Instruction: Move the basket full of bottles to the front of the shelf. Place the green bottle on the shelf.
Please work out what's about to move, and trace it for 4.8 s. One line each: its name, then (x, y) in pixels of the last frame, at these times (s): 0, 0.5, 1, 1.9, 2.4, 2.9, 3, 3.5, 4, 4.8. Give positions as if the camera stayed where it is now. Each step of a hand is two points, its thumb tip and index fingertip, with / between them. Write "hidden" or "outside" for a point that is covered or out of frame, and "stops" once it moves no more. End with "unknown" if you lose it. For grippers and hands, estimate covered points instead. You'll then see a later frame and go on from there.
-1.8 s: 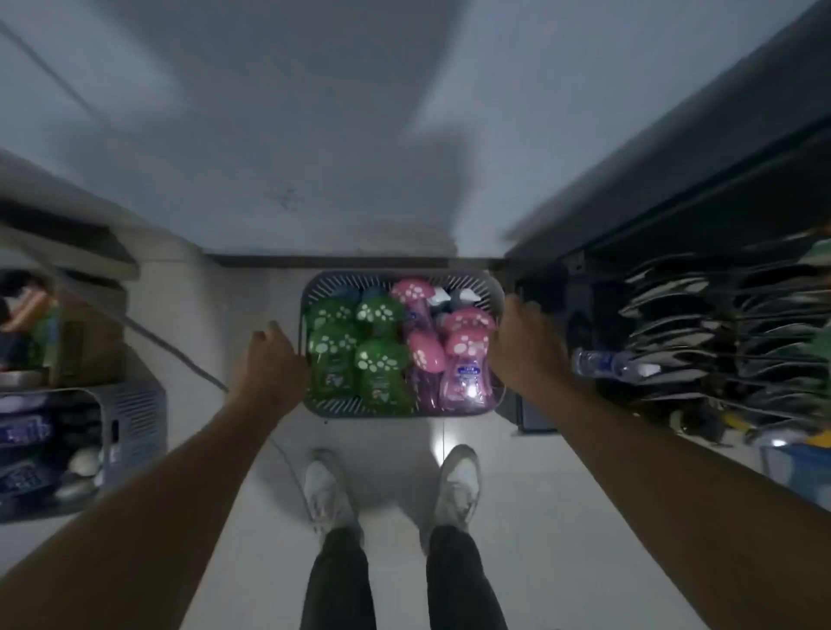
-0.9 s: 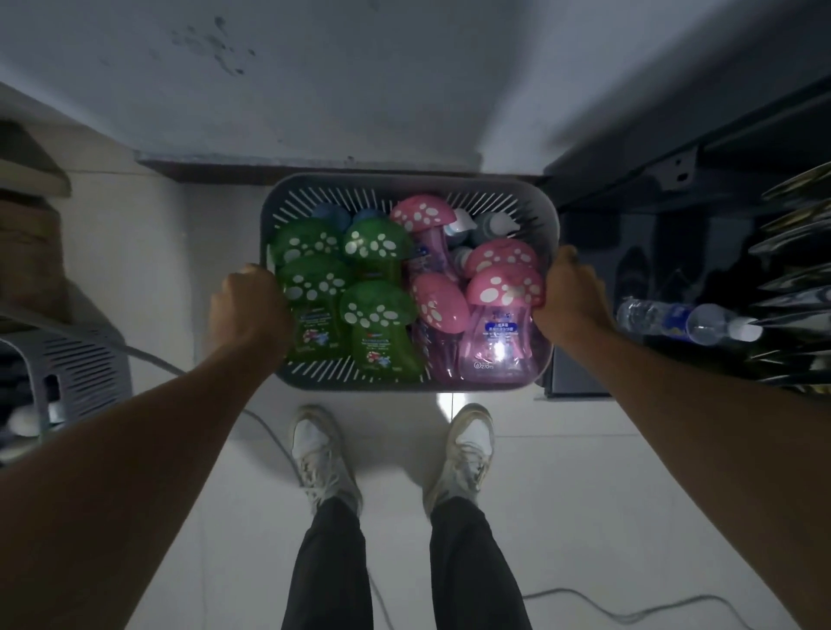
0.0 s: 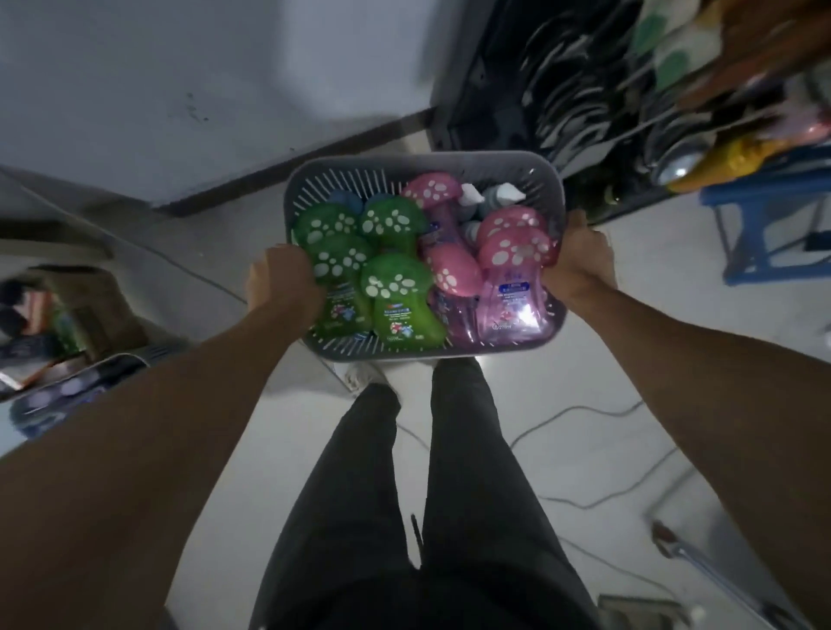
gray plastic basket: (426, 255) (633, 341) outside outside outside outside outside outside outside outside
green mushroom-shaped bottle: (341, 282) (341, 282) (341, 282) (341, 282) (341, 282) (341, 282) (341, 282) (341, 282) (341, 282) outside
green mushroom-shaped bottle: (401, 300) (401, 300) (401, 300) (401, 300) (401, 300) (401, 300) (401, 300) (401, 300) (401, 300) outside
left hand: (313, 287)/(299, 279) (482, 317)/(465, 294) (787, 297)/(772, 278) outside outside outside outside outside outside outside
right hand: (546, 256)/(565, 227) (740, 378)/(765, 360) outside outside outside outside outside outside outside outside

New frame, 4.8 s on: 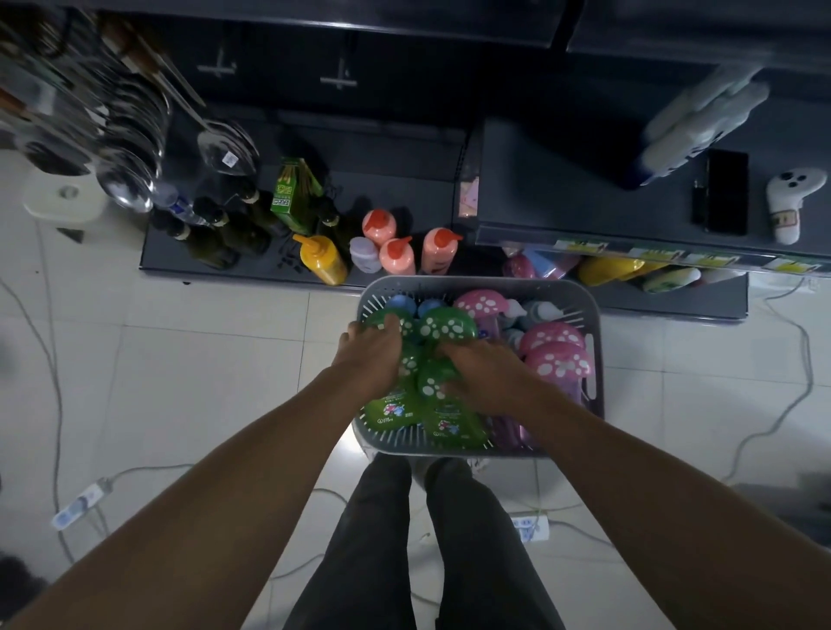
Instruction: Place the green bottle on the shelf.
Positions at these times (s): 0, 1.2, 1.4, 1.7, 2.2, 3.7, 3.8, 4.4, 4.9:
green mushroom-shaped bottle: (393, 387) (520, 150) (613, 17) outside outside outside outside outside outside
green mushroom-shaped bottle: (448, 401) (699, 162) outside outside outside outside outside outside outside
left hand: (396, 367)/(387, 326) (532, 89)/outside outside unknown
right hand: (445, 383)/(441, 357) (805, 99)/outside unknown

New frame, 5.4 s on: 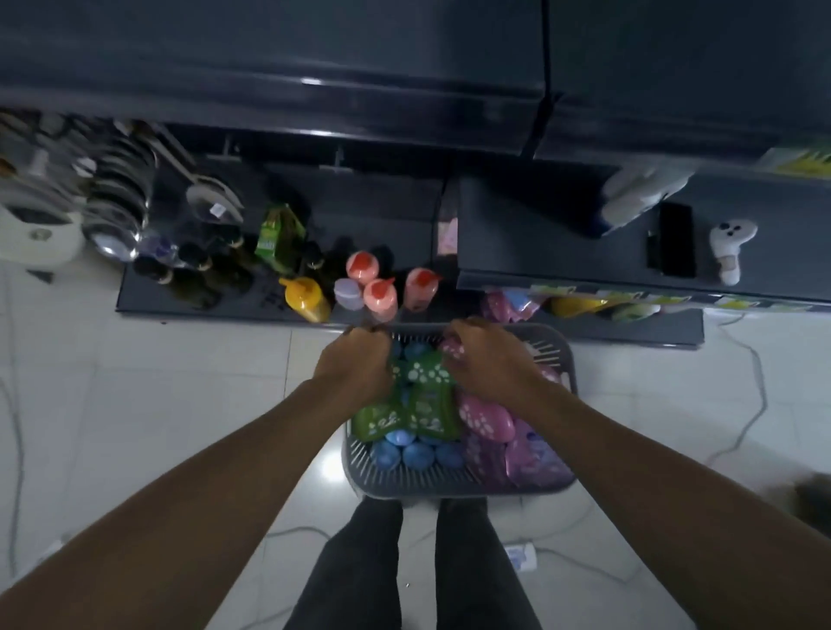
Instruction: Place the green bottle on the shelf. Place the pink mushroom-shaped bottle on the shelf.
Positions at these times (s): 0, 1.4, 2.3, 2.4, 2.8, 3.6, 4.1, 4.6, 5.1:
green mushroom-shaped bottle: (375, 405) (428, 311) outside outside outside outside outside outside outside
green mushroom-shaped bottle: (431, 392) (515, 294) outside outside outside outside outside outside outside
left hand: (379, 366)/(378, 345) (422, 254)/(416, 194) outside outside outside outside outside (682, 61)/(661, 8) (484, 348)/(472, 327)
right hand: (445, 358)/(450, 340) (506, 274)/(525, 224) outside outside outside outside outside outside (590, 359)/(584, 343)

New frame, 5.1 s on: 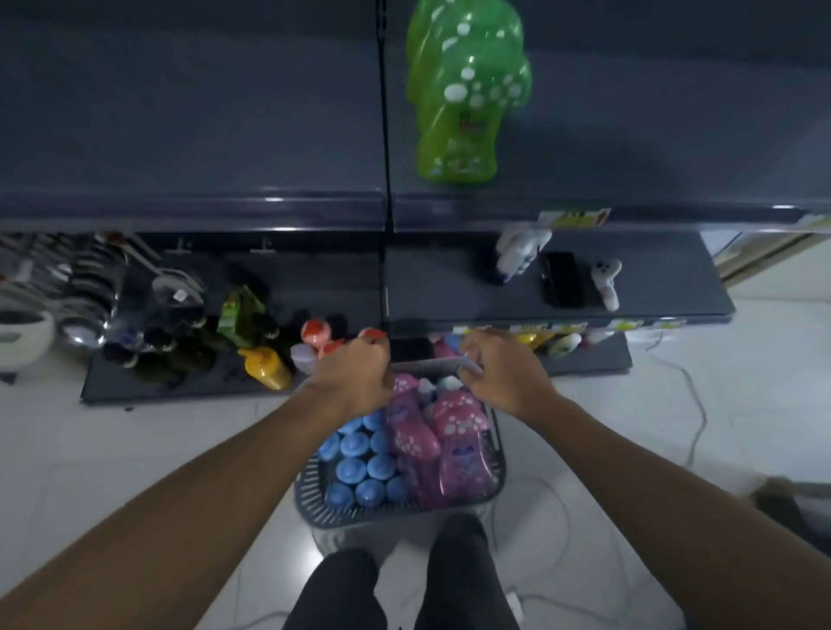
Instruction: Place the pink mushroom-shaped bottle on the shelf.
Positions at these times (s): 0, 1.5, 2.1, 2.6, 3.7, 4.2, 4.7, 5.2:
pink mushroom-shaped bottle: (464, 448) (472, 354) (592, 236) (698, 10) outside outside outside outside
pink mushroom-shaped bottle: (418, 452) (413, 364) (500, 276) (653, 132) (578, 28) (567, 40) (575, 35) (555, 32)
left hand: (389, 371)/(380, 357) (416, 353)/(407, 329) (521, 254)/(509, 207) (673, 111)/(654, 54) (596, 1)/outside (586, 11)/outside outside (574, 133)/(565, 100)
right hand: (466, 369)/(463, 358) (473, 338)/(478, 310) (587, 209)/(619, 165) outside outside outside outside (620, 113)/(609, 91)

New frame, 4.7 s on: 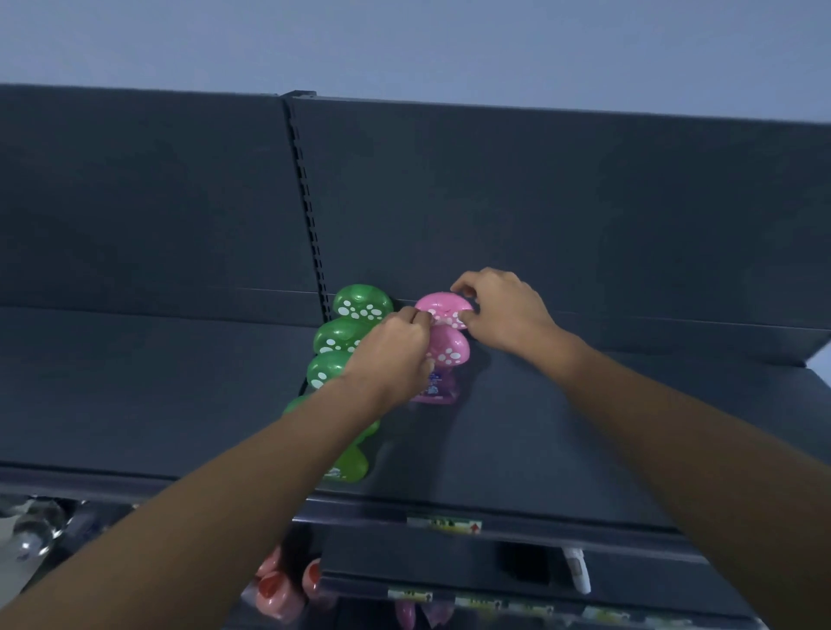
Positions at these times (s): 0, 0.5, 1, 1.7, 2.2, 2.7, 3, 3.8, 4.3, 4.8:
pink mushroom-shaped bottle: (441, 364) (426, 353) stops
pink mushroom-shaped bottle: outside outside outside outside outside outside outside (387, 549) (427, 466) (442, 452)
pink mushroom-shaped bottle: outside outside outside outside outside outside outside (442, 461) (434, 384) (433, 375)
left hand: (423, 355)/(421, 320) (362, 500)/(367, 461) outside outside outside outside outside/(276, 604) (401, 539)/(402, 470) (439, 464)/(430, 406) (452, 448)/(448, 401)
right hand: (468, 314)/(454, 295) (416, 477)/(417, 449) outside outside outside outside outside/(325, 624) (413, 462)/(428, 412) (415, 400)/(433, 370) (437, 386)/(434, 359)

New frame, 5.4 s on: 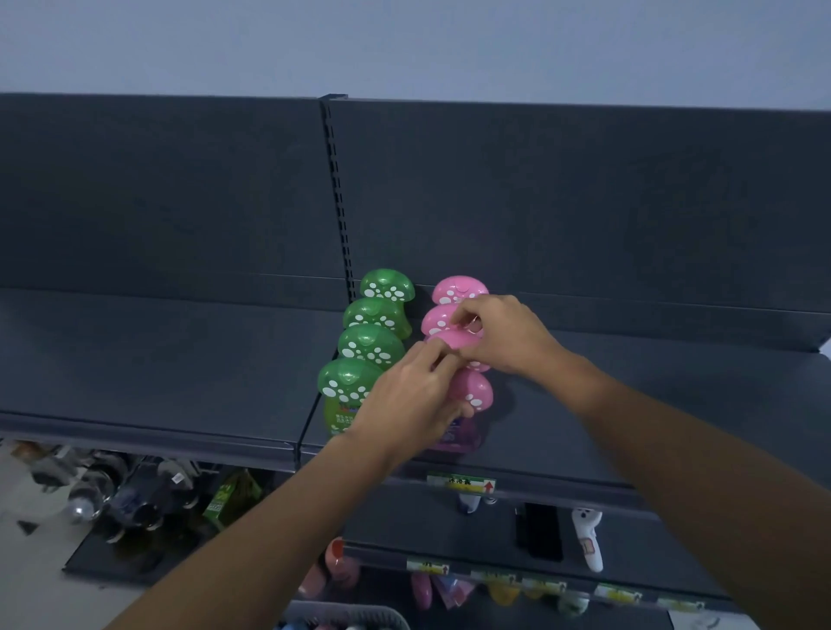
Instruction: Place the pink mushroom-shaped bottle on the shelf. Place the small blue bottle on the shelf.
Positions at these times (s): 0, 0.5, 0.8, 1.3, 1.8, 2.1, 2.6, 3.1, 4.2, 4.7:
pink mushroom-shaped bottle: (462, 409) (453, 410) (438, 409) stops
small blue bottle: outside outside outside outside outside outside outside outside outside (426, 603)
small blue bottle: outside outside outside outside outside outside outside outside outside (525, 576)
left hand: (470, 409)/(463, 361) (444, 407)/(423, 372) (356, 447)/(349, 417) (240, 578)/(245, 557) outside outside outside outside (292, 592)/(316, 563) (455, 554)/(460, 525)
right hand: (454, 350)/(453, 325) (456, 359)/(455, 338) (414, 414)/(412, 393) (295, 574)/(303, 545) outside outside outside outside outside/(370, 596) (547, 546)/(544, 520)

